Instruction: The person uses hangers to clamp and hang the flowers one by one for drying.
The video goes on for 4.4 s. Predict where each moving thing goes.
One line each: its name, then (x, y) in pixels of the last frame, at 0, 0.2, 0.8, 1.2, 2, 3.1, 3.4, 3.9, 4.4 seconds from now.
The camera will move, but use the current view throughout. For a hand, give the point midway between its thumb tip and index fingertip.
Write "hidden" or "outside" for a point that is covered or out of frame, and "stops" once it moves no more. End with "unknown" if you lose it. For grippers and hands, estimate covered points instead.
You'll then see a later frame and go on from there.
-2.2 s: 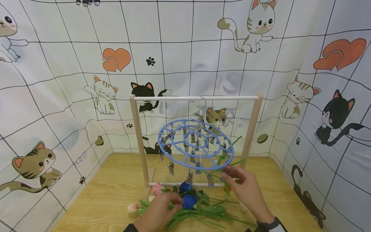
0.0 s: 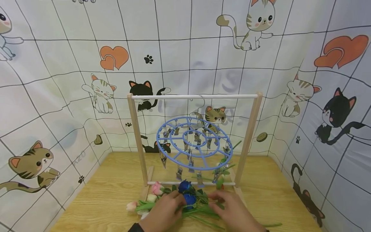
white tulip: (181, 206) (181, 205) (182, 197) (181, 199) (171, 190) (172, 185) (177, 185) (184, 186) (188, 186)
left hand: (186, 208) (187, 207) (189, 199) (187, 202) (169, 193) (173, 188) (179, 190) (186, 192) (192, 195)
right hand: (210, 201) (209, 199) (211, 199) (209, 202) (215, 183) (206, 182) (205, 180) stops

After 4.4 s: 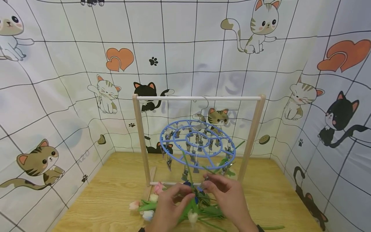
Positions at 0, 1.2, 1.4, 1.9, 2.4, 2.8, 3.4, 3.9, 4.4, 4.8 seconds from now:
white tulip: (191, 186) (198, 182) (197, 182) (198, 180) (205, 185) (213, 181) (223, 176) (233, 170) (237, 165) (235, 167)
left hand: (195, 195) (202, 191) (201, 191) (201, 194) (194, 196) (189, 199) (186, 211) (187, 220) (188, 219) (188, 215)
right hand: (207, 180) (208, 180) (208, 179) (208, 180) (212, 180) (217, 178) (225, 173) (229, 169) (233, 169) (238, 173)

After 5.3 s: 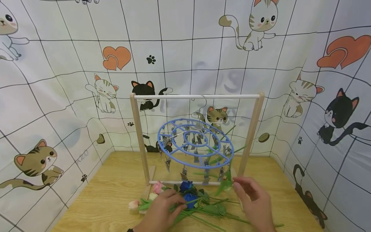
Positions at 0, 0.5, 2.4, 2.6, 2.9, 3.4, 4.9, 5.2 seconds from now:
light blue tulip: (180, 206) (182, 201) (172, 185) (171, 185) (171, 185) (175, 186) (183, 186) (190, 185)
left hand: (189, 207) (190, 202) (176, 188) (175, 187) (175, 188) (179, 190) (186, 190) (190, 187)
right hand: (237, 182) (218, 187) (202, 180) (203, 179) (209, 178) (219, 171) (206, 178) (208, 177)

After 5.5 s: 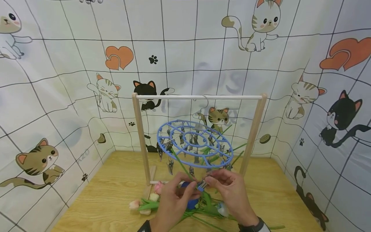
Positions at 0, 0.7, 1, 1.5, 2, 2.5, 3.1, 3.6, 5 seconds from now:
light blue tulip: (197, 186) (197, 185) (199, 186) (203, 184) (209, 179) (217, 177) (223, 171) (225, 166) hidden
pale pink tulip: (162, 205) (162, 205) (162, 205) (162, 205) (162, 205) (162, 205) (162, 205) (163, 206) (175, 201)
left hand: (195, 185) (197, 187) (194, 190) (189, 191) (185, 195) (183, 198) (182, 203) (184, 208) (187, 202)
right hand: (210, 177) (211, 177) (212, 178) (214, 177) (219, 175) (225, 171) (230, 166) (234, 161) (221, 194)

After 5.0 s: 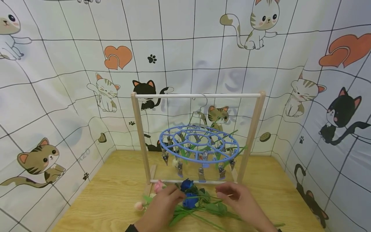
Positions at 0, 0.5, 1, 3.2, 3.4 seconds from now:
pale pink tulip: (174, 199) (184, 194) (182, 186) (189, 183) (191, 183)
left hand: (187, 200) (190, 197) (185, 191) (191, 185) (193, 184)
right hand: (220, 192) (216, 193) (223, 188) (223, 173) (222, 172)

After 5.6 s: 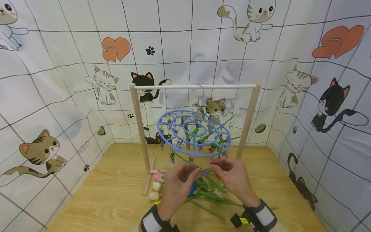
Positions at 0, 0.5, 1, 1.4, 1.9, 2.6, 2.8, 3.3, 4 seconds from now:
pale pink tulip: (199, 169) (200, 170) (203, 170) (206, 170) (214, 167) (223, 157) (224, 156) (227, 153) (227, 153)
left hand: (200, 170) (200, 170) (199, 172) (195, 175) (191, 178) (184, 180) (183, 181) (181, 186) (179, 180)
right hand: (212, 166) (211, 166) (213, 164) (216, 163) (222, 161) (227, 158) (228, 159) (231, 166) (219, 182)

